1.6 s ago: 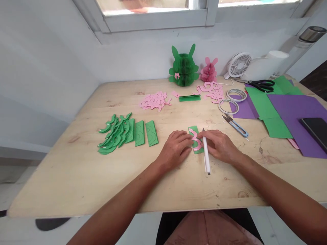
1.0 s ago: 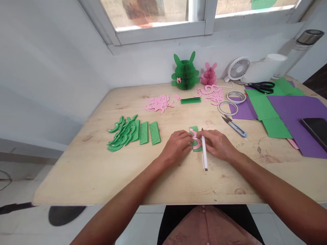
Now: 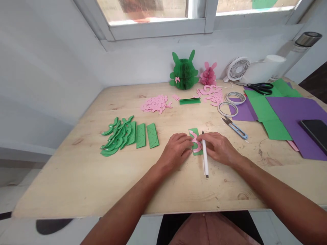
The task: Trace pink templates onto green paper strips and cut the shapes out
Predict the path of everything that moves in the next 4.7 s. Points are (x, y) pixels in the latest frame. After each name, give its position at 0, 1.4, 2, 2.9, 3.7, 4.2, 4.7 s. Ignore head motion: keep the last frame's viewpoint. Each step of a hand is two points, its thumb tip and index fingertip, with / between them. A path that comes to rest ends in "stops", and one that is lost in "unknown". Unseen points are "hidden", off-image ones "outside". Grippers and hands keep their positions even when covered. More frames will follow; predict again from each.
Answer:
white pen: (205, 154) (205, 155) (204, 155) (205, 151) (217, 143) (213, 143) (215, 148)
pink wavy paper template: (195, 141) (195, 141) (195, 141) (195, 141) (196, 142) (196, 145) (205, 135)
left hand: (189, 149)/(196, 148) (191, 149)/(197, 148) (191, 150)/(197, 147) (191, 148)/(196, 146) (189, 136)/(194, 134) (190, 138)/(188, 137) (200, 134)/(196, 133)
right hand: (202, 147)/(196, 142) (203, 146)/(195, 142) (203, 145)/(196, 141) (200, 146)/(198, 140) (209, 139)/(207, 133) stops

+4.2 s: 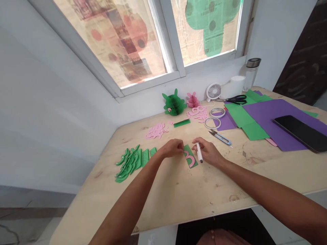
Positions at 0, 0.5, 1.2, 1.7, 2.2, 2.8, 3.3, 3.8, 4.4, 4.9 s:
white pen: (199, 152) (202, 156) (203, 149) (203, 149) (203, 148) (203, 152) (200, 156) (200, 161) (202, 165) (203, 159)
pink wavy paper template: (189, 157) (189, 146) (194, 142) (193, 142) (194, 140) (192, 145) (189, 150) (187, 155) (190, 159) (188, 155)
green paper strip: (191, 157) (191, 157) (189, 157) (189, 159) (190, 162) (185, 162) (190, 159) stops
left hand: (183, 152)/(182, 152) (186, 147)/(184, 147) (188, 147)/(187, 144) (186, 148)/(184, 148) (178, 154)/(183, 156) (182, 170)/(184, 160) (188, 170)/(189, 159) (183, 167)/(187, 162) stops
right hand: (195, 150)/(193, 145) (194, 150)/(193, 145) (197, 146)/(197, 142) (198, 147)/(198, 142) (197, 146)/(198, 142) (193, 149)/(195, 143) (191, 154)/(193, 149) (189, 158)/(189, 156) (191, 157)/(192, 154) (190, 154)/(192, 154)

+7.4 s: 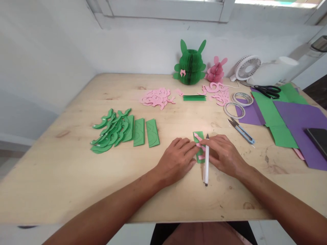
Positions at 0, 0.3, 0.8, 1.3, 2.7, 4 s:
white pen: (207, 161) (207, 161) (207, 162) (206, 168) (210, 169) (210, 171)
right hand: (203, 153)/(199, 146) (203, 153)/(200, 144) (204, 153)/(200, 146) (204, 156)/(199, 151) (205, 155)/(199, 157) (205, 156)/(198, 157)

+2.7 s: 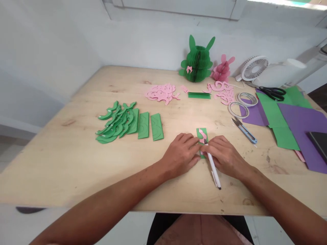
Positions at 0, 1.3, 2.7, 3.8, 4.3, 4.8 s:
left hand: (199, 155)/(202, 149) (198, 155)/(203, 148) (199, 153)/(204, 140) stops

